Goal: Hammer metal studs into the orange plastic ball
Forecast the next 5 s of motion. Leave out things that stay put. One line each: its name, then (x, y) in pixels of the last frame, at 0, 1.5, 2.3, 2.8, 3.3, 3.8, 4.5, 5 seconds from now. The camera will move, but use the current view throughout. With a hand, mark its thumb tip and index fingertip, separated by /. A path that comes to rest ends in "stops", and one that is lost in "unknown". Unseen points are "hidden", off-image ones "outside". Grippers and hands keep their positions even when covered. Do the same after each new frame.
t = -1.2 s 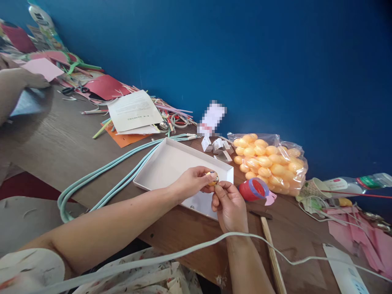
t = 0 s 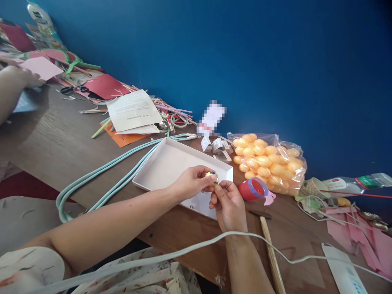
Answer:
orange plastic ball with studs: (212, 178) (208, 170) (209, 171) (212, 176) (214, 180) (216, 179) stops
small metal stud: hidden hidden (210, 187) (217, 182) (218, 182) (222, 184) (233, 181) (227, 184)
left hand: (218, 176)/(217, 177) (211, 162)/(210, 168) (213, 163)/(212, 169) (216, 168)/(216, 177) (221, 174)/(219, 179) (221, 177)/(223, 180) (221, 180)/(222, 177) (220, 175)/(223, 176)
right hand: (216, 185)/(221, 186) (191, 203)/(190, 203) (213, 186)/(215, 186) (220, 183)/(220, 183) (221, 183)/(221, 186) (228, 182)/(224, 186) (238, 183)/(235, 181) (231, 186)/(230, 183)

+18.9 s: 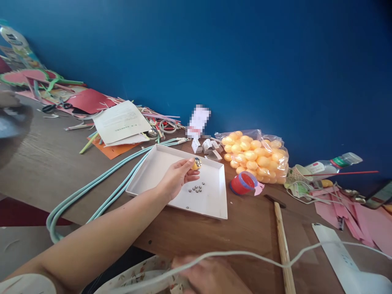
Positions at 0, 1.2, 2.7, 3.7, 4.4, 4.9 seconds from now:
orange plastic ball with studs: (196, 164) (198, 166) (202, 173) stops
left hand: (195, 158)/(198, 164) (194, 161)/(201, 166) (201, 164)/(206, 177) (202, 162)/(203, 176) stops

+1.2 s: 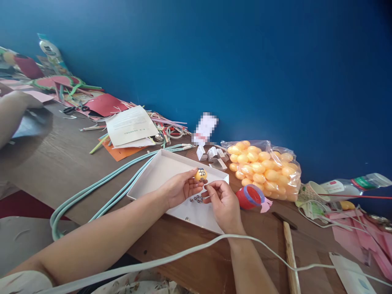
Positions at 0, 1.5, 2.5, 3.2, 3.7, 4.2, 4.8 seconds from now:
orange plastic ball with studs: (201, 175) (204, 183) stops
left hand: (197, 169)/(203, 176) (203, 173)/(207, 188) (205, 172)/(204, 186) stops

